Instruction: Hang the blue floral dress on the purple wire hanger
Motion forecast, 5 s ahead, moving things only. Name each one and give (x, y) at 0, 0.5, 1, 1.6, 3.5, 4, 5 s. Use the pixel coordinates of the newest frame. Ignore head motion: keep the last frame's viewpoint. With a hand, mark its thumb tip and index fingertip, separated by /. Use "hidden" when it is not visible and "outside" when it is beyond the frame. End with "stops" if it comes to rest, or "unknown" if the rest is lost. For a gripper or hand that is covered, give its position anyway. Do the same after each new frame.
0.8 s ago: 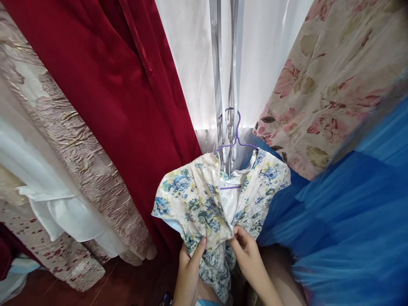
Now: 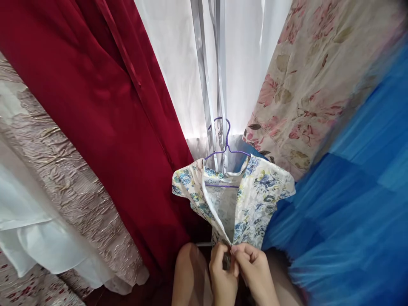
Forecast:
blue floral dress: (233, 212) (215, 215) (229, 217) (223, 200) (277, 259) (222, 245) (199, 225)
purple wire hanger: (227, 152) (227, 152) (227, 152) (227, 152) (227, 152) (227, 152) (223, 165)
left hand: (232, 254)/(234, 258) (228, 266)/(236, 264) (216, 185)/(219, 170) (162, 178)/(165, 179) (216, 267)/(213, 277) (175, 246)/(181, 245) (155, 187)/(167, 189)
right hand: (232, 247)/(234, 265) (230, 161)/(227, 172) (232, 174)/(230, 183) (232, 215)/(236, 223) (295, 239)/(292, 219) (260, 182)/(253, 170) (243, 201)/(236, 199)

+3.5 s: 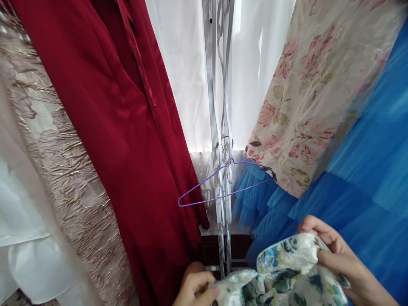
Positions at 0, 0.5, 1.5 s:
blue floral dress: (287, 279) (229, 264) (206, 241)
left hand: (224, 289)/(219, 303) (180, 265)/(186, 264) (165, 201)/(176, 203)
right hand: (304, 255)/(299, 235) (264, 197)/(256, 184) (248, 216)/(241, 214)

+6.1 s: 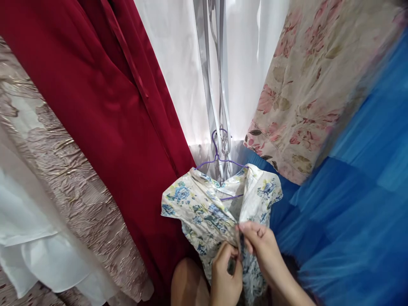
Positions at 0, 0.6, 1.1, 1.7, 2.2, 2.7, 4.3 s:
blue floral dress: (223, 219) (230, 231) (233, 214) (233, 228) (254, 266) (276, 243) (235, 225)
left hand: (238, 257)/(240, 264) (212, 212)/(211, 197) (183, 161)/(186, 161) (199, 209)/(201, 211) unknown
right hand: (239, 223)/(242, 241) (222, 178)/(223, 187) (227, 199)/(236, 208) (241, 248)/(250, 261) (257, 278)/(254, 271) (277, 194)/(275, 195) (278, 186)/(275, 192)

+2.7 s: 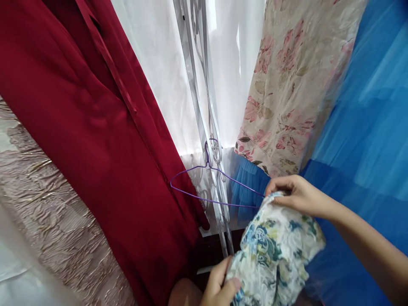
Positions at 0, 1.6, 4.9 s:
blue floral dress: (274, 251) (232, 237) (219, 234)
purple wire hanger: (212, 178) (210, 172) (225, 168)
left hand: (237, 283)/(234, 260) (177, 190)/(181, 192) unknown
right hand: (270, 200)/(268, 201) (270, 191)/(268, 198) (241, 258)/(240, 258)

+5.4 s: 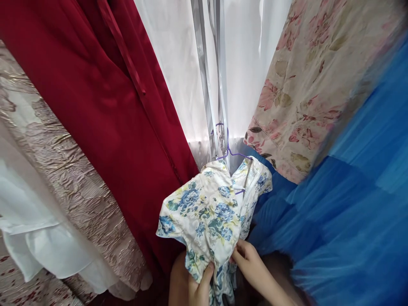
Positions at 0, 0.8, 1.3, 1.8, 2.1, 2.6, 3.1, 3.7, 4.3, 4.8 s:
blue floral dress: (215, 217) (224, 221) (232, 213) (232, 218) (233, 217) (233, 214) (231, 210) (235, 210) (234, 224) (239, 204)
left hand: (208, 262)/(199, 249) (201, 261)/(191, 255) (237, 261)/(238, 273) (234, 263)/(240, 264) (234, 265)/(240, 264) (234, 268)/(237, 274) (244, 265)/(247, 274) (251, 275)/(254, 276) (229, 187)/(232, 176) (194, 158)/(196, 160)
right hand: (228, 247)/(230, 256) (238, 251)/(246, 269) (242, 238)/(243, 254) (237, 262)/(240, 265) (239, 260)/(245, 271) (237, 269)/(243, 279) (245, 201)/(243, 202) (243, 170)/(242, 174) (240, 184)/(242, 189) (238, 194)/(244, 202)

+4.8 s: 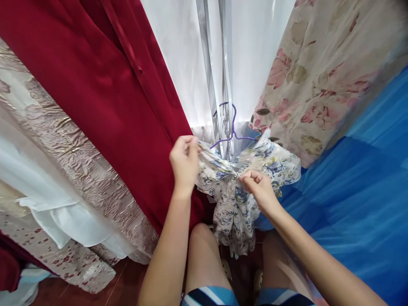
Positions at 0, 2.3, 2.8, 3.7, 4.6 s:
blue floral dress: (242, 187) (236, 239) (255, 241) (242, 218) (242, 219)
left hand: (196, 141)/(199, 143) (234, 236)/(239, 225) (224, 252)/(218, 252) (174, 192)/(174, 199) (222, 203)/(223, 207)
right hand: (241, 177)/(247, 185) (238, 244)/(234, 239) (252, 226)/(256, 232) (243, 174)/(242, 179) (244, 179)/(241, 181)

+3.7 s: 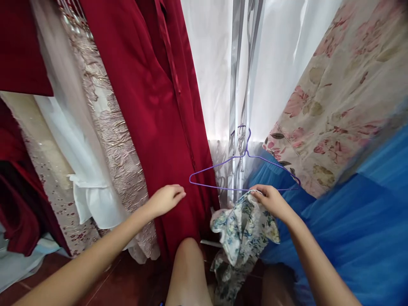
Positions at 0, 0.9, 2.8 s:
blue floral dress: (244, 234) (243, 236) (234, 218)
left hand: (185, 194)/(183, 200) (225, 215)/(225, 220) (209, 178)/(213, 176)
right hand: (251, 191)/(249, 195) (251, 196)/(247, 197) (293, 197)/(312, 174)

